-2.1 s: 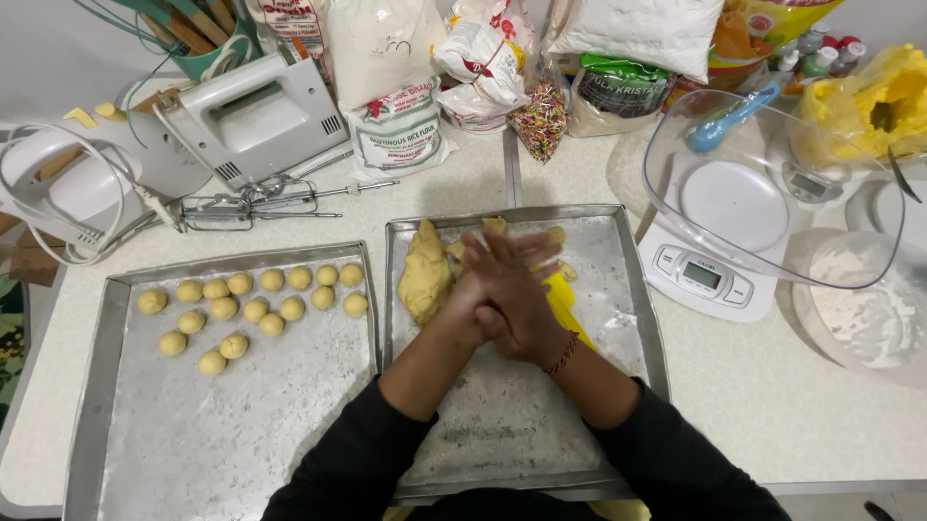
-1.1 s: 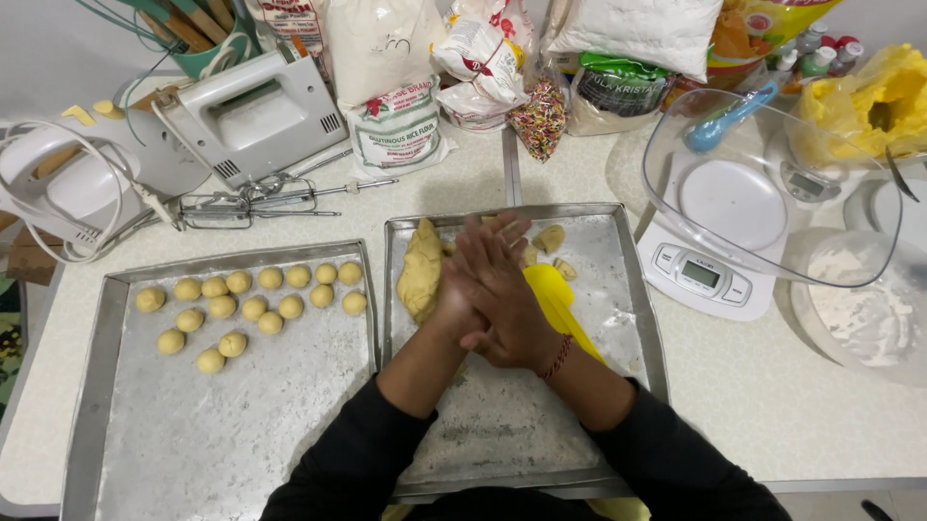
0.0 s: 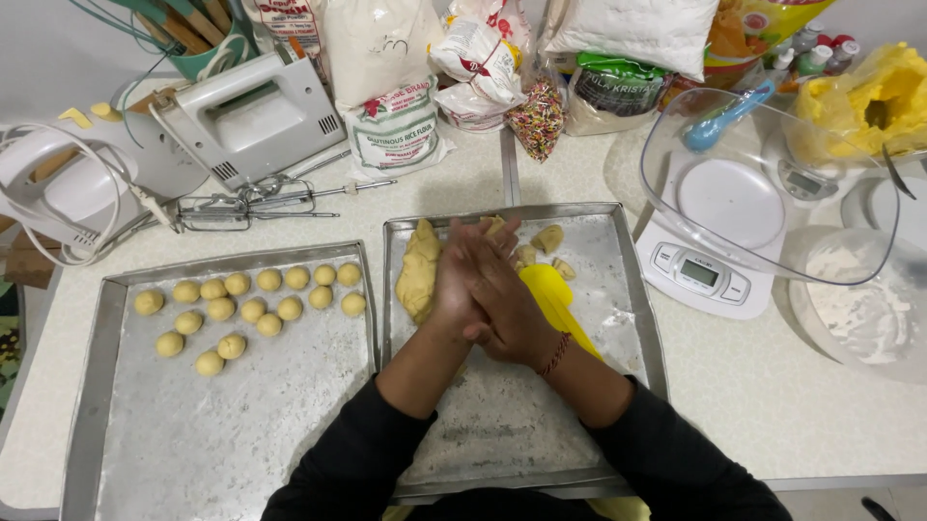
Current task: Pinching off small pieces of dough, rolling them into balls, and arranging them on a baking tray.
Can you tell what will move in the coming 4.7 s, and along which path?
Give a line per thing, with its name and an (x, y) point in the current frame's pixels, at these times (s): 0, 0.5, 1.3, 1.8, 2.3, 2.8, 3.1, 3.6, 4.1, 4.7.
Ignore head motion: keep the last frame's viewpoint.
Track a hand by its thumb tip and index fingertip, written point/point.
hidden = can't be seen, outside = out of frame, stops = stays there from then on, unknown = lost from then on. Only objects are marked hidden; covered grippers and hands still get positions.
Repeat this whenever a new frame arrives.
left hand: (451, 222)/(495, 214) (490, 232)/(504, 203) (465, 268)/(478, 213) (442, 211)/(497, 198) (445, 226)/(491, 210) (484, 215)/(539, 217) (457, 213)/(512, 207) (457, 262)/(488, 214) (506, 238)/(528, 209) (447, 214)/(493, 201)
right hand: (463, 338)/(449, 251) (486, 299)/(481, 219) (468, 324)/(453, 240) (495, 270)/(491, 209) (466, 305)/(445, 248) (492, 269)/(488, 210) (488, 261)/(479, 213) (470, 295)/(449, 246) (497, 297)/(482, 221) (481, 275)/(466, 223)

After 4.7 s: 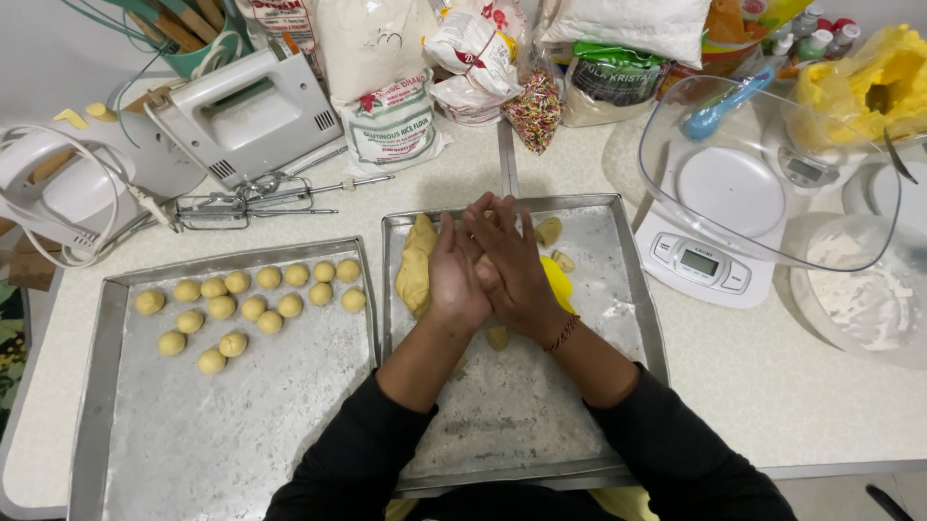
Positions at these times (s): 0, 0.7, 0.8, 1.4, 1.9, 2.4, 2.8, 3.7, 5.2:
round yellow dough ball: hidden hidden hidden hidden (500, 259) (477, 275) hidden hidden hidden
left hand: (445, 209)/(492, 194) (503, 225)/(536, 220) (483, 215)/(520, 205) (453, 279)/(455, 220) (464, 212)/(514, 196) (441, 223)/(488, 201) (514, 234)/(546, 232) (460, 222)/(507, 208) (490, 217)/(535, 214)
right hand: (480, 269)/(464, 218) (499, 264)/(495, 193) (501, 252)/(498, 190) (471, 297)/(454, 228) (503, 246)/(498, 192) (470, 287)/(452, 229) (505, 272)/(499, 197) (471, 311)/(456, 231) (502, 273)/(486, 207)

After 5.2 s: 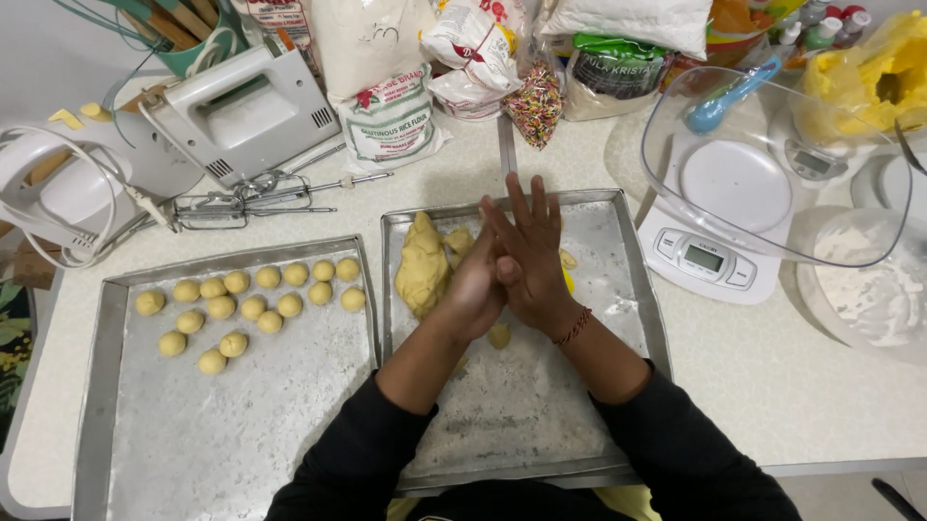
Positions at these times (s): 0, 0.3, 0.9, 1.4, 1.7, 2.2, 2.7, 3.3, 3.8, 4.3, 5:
round yellow dough ball: hidden (494, 261) (475, 233) (356, 212) (180, 293) (284, 342) hidden hidden (365, 371) (335, 354) (310, 342)
small yellow dough piece: hidden hidden hidden hidden hidden (493, 260) (491, 253) (505, 247) (727, 187) stops
left hand: (488, 208)/(535, 205) (435, 199)/(502, 181) (460, 218)/(478, 205) (336, 211)/(342, 200) (188, 297)/(178, 281) (275, 333)/(246, 320) (468, 258)/(464, 240) (499, 270)/(493, 250) (373, 372)/(353, 365) (343, 372)/(333, 355) (408, 314)/(402, 292)
right hand: (501, 265)/(484, 198) (497, 259)/(487, 198) (517, 223)/(508, 213) (494, 270)/(488, 249) (496, 267)/(473, 240) (503, 268)/(504, 246) (493, 263)/(491, 239) (507, 257)/(507, 228) (725, 181)/(745, 173) (508, 335)/(497, 309) (720, 198)/(742, 183)

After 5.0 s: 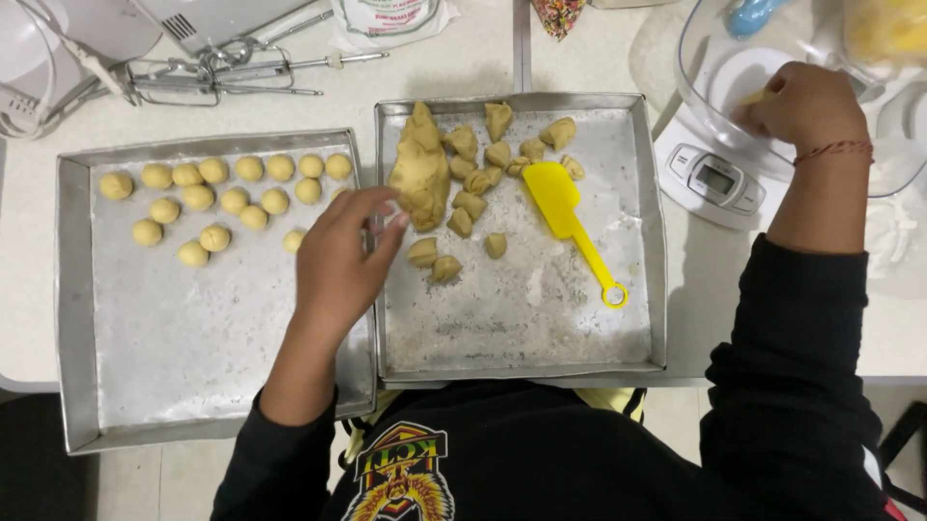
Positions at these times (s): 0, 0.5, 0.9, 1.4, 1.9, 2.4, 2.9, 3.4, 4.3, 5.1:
small yellow dough piece: (753, 100) (470, 160) (468, 161) (466, 162) (474, 165) (486, 166) (500, 143) (490, 157) (500, 147) (498, 170)
left hand: (405, 217)/(398, 193) (451, 123)/(506, 147) (440, 114)/(462, 161) (445, 113)/(495, 156) (480, 123)/(498, 153) (486, 122)/(493, 110) (487, 121)/(523, 153) (485, 123)/(506, 174) (482, 117)/(522, 153) (487, 129)/(515, 186)
right hand: (744, 116)/(770, 101) (477, 175)/(467, 137) (465, 177)/(455, 151) (463, 176)/(481, 150) (485, 164)/(480, 161) (479, 184)/(487, 134) (508, 143)/(511, 129) (485, 169)/(495, 165) (486, 164)/(511, 131) (489, 182)/(506, 164)

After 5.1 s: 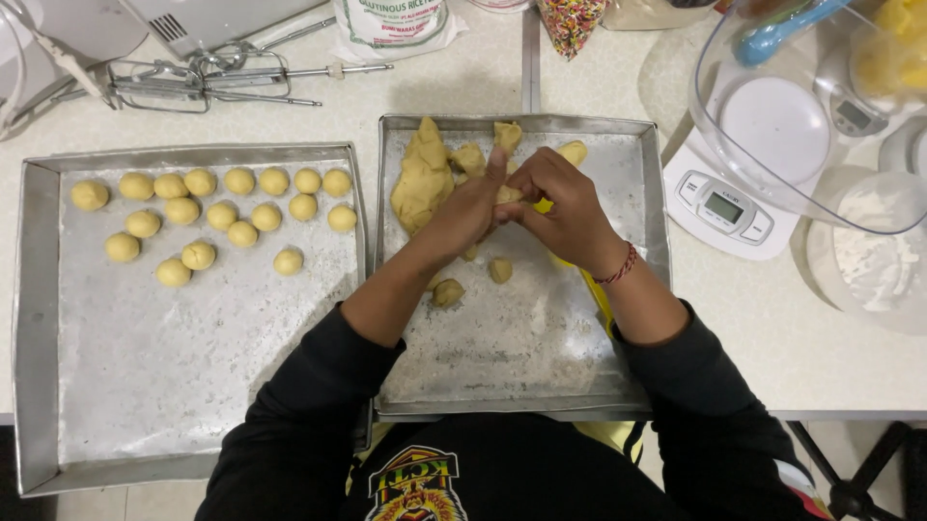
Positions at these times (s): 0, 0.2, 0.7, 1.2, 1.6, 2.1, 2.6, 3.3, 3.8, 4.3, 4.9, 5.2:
small yellow dough piece: (508, 195) (517, 189) (514, 182) (510, 175) (506, 196) (508, 224) (551, 128) (526, 124) (497, 137) (513, 143) (508, 141) (510, 151)
large rectangular metal baking tray: (193, 310) (193, 310) (193, 310) (193, 310) (193, 310) (193, 310) (192, 312) (194, 258) (200, 276) stops
left hand: (497, 152)/(522, 210) (500, 144)/(538, 191) (495, 146)/(526, 190) (508, 151)/(512, 202) (496, 147)/(514, 218) (495, 179)/(514, 248) (359, 160)/(371, 142) (341, 123)/(356, 131) (484, 115)/(497, 121) (503, 115)/(519, 150) (500, 115)/(520, 164) (510, 123)/(513, 159)
right hand: (496, 206)/(514, 188) (517, 174)/(525, 176) (504, 180)/(514, 165) (494, 190)/(511, 162) (517, 177)/(517, 189) (512, 211)/(515, 217) (568, 114)/(570, 129) (535, 108)/(539, 120) (506, 117)/(512, 131) (516, 122)/(525, 124) (511, 148)/(510, 148) (496, 156)/(519, 138)

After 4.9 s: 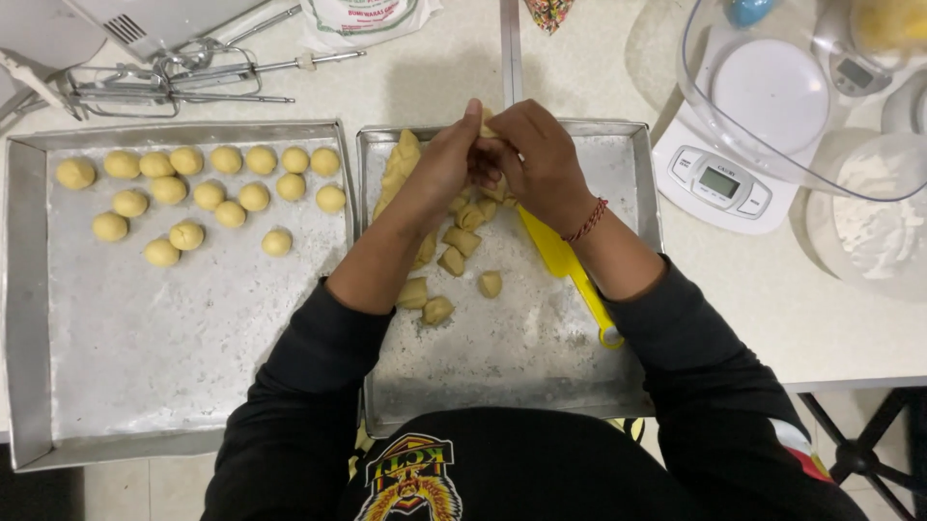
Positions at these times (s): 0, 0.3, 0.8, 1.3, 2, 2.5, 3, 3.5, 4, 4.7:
small yellow dough piece: (487, 126) (490, 137) (501, 144) (490, 132) (489, 145) (486, 129) (481, 137) (492, 119) (483, 138) (494, 136)
left hand: (476, 100)/(502, 150) (489, 107)/(494, 145) (490, 100)/(512, 162) (482, 95)/(493, 147) (466, 91)/(496, 168) (473, 90)/(488, 150) (508, 120)/(497, 153) (483, 98)/(506, 128) (489, 107)/(502, 140) (482, 96)/(505, 134)
right hand: (491, 134)/(489, 133) (475, 143)/(498, 123) (503, 120)/(503, 126) (479, 143)/(486, 132) (490, 139)/(501, 137) (480, 139)/(497, 113) (480, 164)/(489, 118) (501, 119)/(500, 103) (486, 134)/(485, 126) (499, 123)/(497, 108)

